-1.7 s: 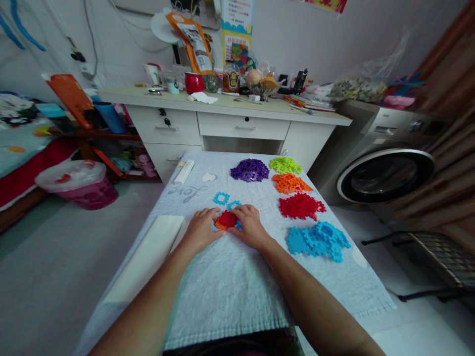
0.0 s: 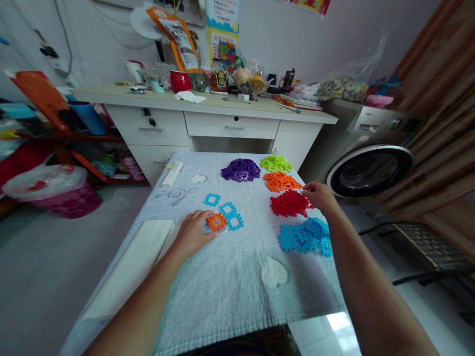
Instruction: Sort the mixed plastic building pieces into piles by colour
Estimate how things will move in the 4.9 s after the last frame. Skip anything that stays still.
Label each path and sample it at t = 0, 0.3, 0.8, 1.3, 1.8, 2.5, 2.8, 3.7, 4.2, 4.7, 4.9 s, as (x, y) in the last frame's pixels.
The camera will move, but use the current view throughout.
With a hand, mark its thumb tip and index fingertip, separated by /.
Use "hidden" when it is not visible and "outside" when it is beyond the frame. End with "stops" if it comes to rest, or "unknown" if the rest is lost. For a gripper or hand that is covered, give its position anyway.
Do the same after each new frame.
blue square frame piece: (235, 222) (235, 222) (234, 222) (267, 208) (321, 219) hidden hidden hidden hidden hidden hidden
orange square building piece: (217, 222) (217, 222) (217, 222) (217, 222) (217, 222) (217, 222) (215, 222) (251, 188) (282, 173) hidden hidden
left hand: (215, 231)/(215, 215) (216, 231)/(215, 214) (215, 232)/(215, 215) (214, 230)/(215, 215) (214, 230)/(214, 215) (217, 230)/(214, 214) (210, 226)/(212, 211) (206, 221)/(209, 210) stops
right hand: (303, 193)/(303, 191) (284, 191)/(281, 188) (235, 230)/(232, 220) (273, 207)/(269, 210) (323, 216)/(319, 217) (268, 216)/(264, 213) (222, 236)/(217, 218) (258, 184)/(256, 192) (283, 172)/(284, 176) unknown

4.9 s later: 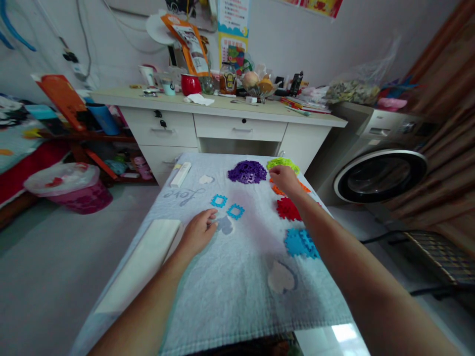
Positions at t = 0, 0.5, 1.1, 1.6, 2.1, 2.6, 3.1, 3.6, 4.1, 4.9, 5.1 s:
blue square frame piece: (235, 211) (235, 212) (284, 192) (304, 200) (325, 226) hidden hidden hidden hidden hidden hidden
blue square frame piece: (219, 201) (219, 201) (219, 201) (219, 201) (219, 201) (219, 201) (217, 201) (237, 209) (320, 218) hidden hidden
right hand: (273, 177)/(269, 178) (234, 219)/(236, 213) (290, 189)/(288, 193) (305, 194)/(305, 196) (329, 222)/(330, 223) (276, 212)/(273, 212) (217, 208)/(218, 198) (239, 206)/(238, 208) (327, 214)/(323, 216) (338, 223)/(334, 225) (309, 218)/(304, 218)

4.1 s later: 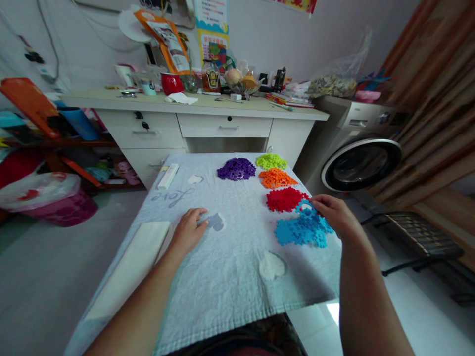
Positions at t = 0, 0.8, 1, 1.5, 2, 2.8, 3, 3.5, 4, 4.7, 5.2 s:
pile of blue building pieces: (303, 229) (303, 229) (303, 229) (303, 229) (303, 229) (308, 228) (307, 228) (294, 226) (246, 197) (235, 199) (232, 196)
left hand: (206, 221)/(207, 213) (207, 221)/(207, 213) (207, 221)/(207, 213) (207, 222)/(209, 215) (215, 224)/(214, 218) (297, 267)/(301, 218) (304, 260)/(306, 217) (290, 250)/(293, 215) (250, 214)/(242, 186) (242, 205)/(238, 188) (283, 214)/(276, 185)
right hand: (310, 202)/(308, 205) (321, 210)/(318, 212) (293, 207)/(290, 208) (229, 236)/(227, 223) (288, 205)/(286, 200) (315, 212)/(307, 212) (311, 213)/(305, 212) (300, 212)/(294, 208) (248, 186)/(244, 184) (299, 193)/(301, 190) (287, 189)/(285, 190)

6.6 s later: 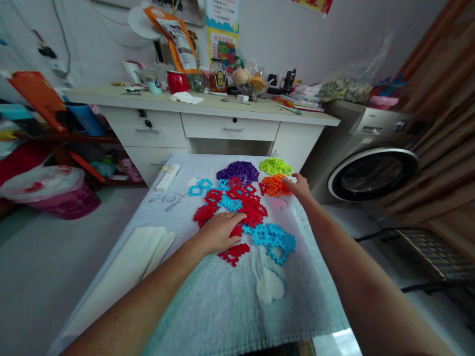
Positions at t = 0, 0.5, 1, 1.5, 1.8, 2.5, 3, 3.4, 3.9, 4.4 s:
pile of red building pieces: (241, 210) (216, 206) (216, 206) (216, 206) (216, 206) (218, 201) (219, 204) (212, 201) (208, 209) (208, 209)
pile of orange building pieces: (275, 186) (274, 190) (270, 199) (256, 192) (242, 207) (235, 207) (234, 215) (236, 211) (250, 200) (250, 200)
left hand: (238, 238)/(247, 218) (231, 207)/(233, 197) (270, 216)/(267, 187) (255, 201)/(256, 173) (231, 197)/(223, 176) (225, 235)/(227, 218) (219, 216)/(214, 201) (212, 201)/(211, 197) (205, 197)/(205, 191) (210, 197)/(207, 190)
right hand: (283, 179)/(288, 177) (271, 187)/(272, 187) (270, 186)/(271, 188) (255, 179)/(253, 176) (248, 193)/(247, 185) (248, 212)/(251, 202) (220, 211)/(220, 195) (248, 216)/(242, 214) (244, 167)/(247, 162) (236, 168)/(240, 164)

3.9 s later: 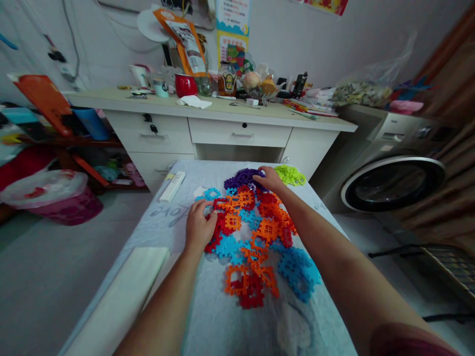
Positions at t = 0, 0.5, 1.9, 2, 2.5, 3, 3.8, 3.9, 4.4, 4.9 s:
pile of purple building pieces: (243, 179) (239, 179) (237, 186) stops
pile of lime green building pieces: (290, 176) (290, 176) (280, 177) (279, 180) (277, 185) (276, 188) (246, 205) (244, 217) stops
right hand: (255, 176)/(258, 171) (246, 176)/(250, 173) (282, 187)/(286, 177) (279, 197)/(280, 185) (277, 172)/(289, 163) (274, 183)/(278, 171) (247, 215)/(241, 191) (253, 202)/(250, 182) (260, 195)/(269, 180) (259, 196)/(256, 191)

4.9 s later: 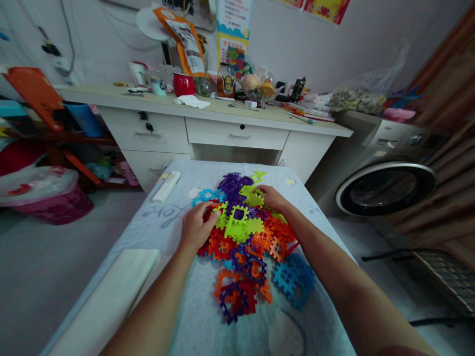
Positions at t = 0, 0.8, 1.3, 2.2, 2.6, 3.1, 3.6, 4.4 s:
pile of purple building pieces: (233, 190) (233, 190) (233, 190) (225, 193) (225, 224) (242, 220) (243, 220) (248, 204)
pile of lime green building pieces: (241, 220) (241, 220) (241, 220) (241, 220) (241, 220) (241, 220) (245, 239) (262, 241)
left hand: (217, 211)/(215, 204) (213, 208)/(214, 204) (214, 208)/(215, 204) (208, 206)/(209, 200) (207, 208)/(211, 201) (228, 225)/(226, 208) (237, 236)/(235, 212) (261, 267)/(259, 223)

